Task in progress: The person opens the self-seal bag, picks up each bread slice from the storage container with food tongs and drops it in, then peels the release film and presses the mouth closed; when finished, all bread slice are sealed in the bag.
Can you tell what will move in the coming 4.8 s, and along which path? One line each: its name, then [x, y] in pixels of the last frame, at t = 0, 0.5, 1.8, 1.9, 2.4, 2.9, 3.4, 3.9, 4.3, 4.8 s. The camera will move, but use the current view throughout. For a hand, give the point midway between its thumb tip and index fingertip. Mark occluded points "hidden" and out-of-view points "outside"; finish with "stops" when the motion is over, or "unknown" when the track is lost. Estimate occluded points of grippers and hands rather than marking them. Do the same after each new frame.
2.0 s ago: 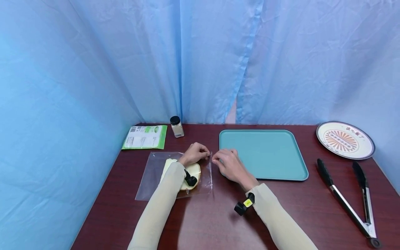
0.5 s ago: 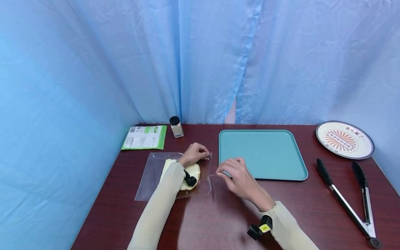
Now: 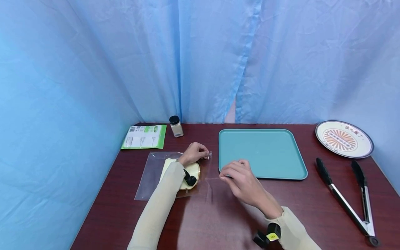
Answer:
thin clear release film strip: [208, 180] [209, 183] [220, 190] [223, 191] [244, 196] [260, 196] [270, 198] [272, 201] stops
right hand: [222, 176] [227, 182] [243, 191] [245, 191] [265, 189] [286, 182] [300, 184] stops

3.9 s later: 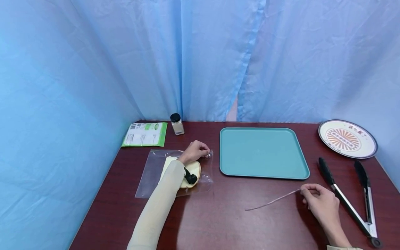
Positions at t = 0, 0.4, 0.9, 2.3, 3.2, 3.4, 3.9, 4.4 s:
left hand: [212, 152] [212, 152] [212, 152] [212, 150] [199, 150] [199, 150] [198, 151] [193, 153]
right hand: [303, 186] [302, 187] [303, 186] [234, 211] [191, 200] [189, 192] [191, 190] [200, 188]

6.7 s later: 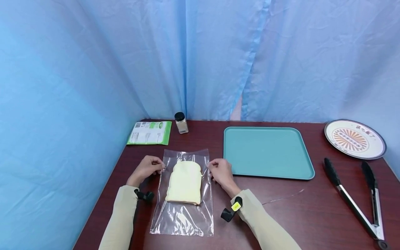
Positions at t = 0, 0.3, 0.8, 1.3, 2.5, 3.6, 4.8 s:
clear self-seal bag with bread slices: [184, 189] [184, 184] [183, 158] [183, 159] [176, 195] [187, 188] [188, 189]
left hand: [168, 165] [166, 161] [154, 150] [150, 148] [149, 172] [174, 156] [173, 153]
right hand: [210, 164] [210, 160] [211, 146] [214, 141] [210, 171] [212, 155] [214, 152]

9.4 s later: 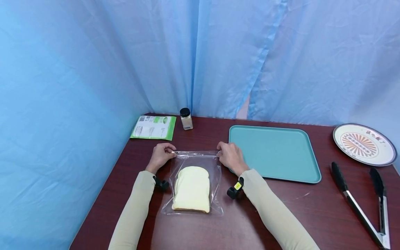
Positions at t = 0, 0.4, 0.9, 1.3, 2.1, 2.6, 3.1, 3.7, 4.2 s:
left hand: [180, 152] [181, 152] [187, 150] [194, 154] [190, 155] [183, 155] [178, 155] [173, 156] unknown
right hand: [220, 150] [220, 150] [210, 151] [206, 153] [212, 155] [217, 155] [225, 154] [227, 154] unknown

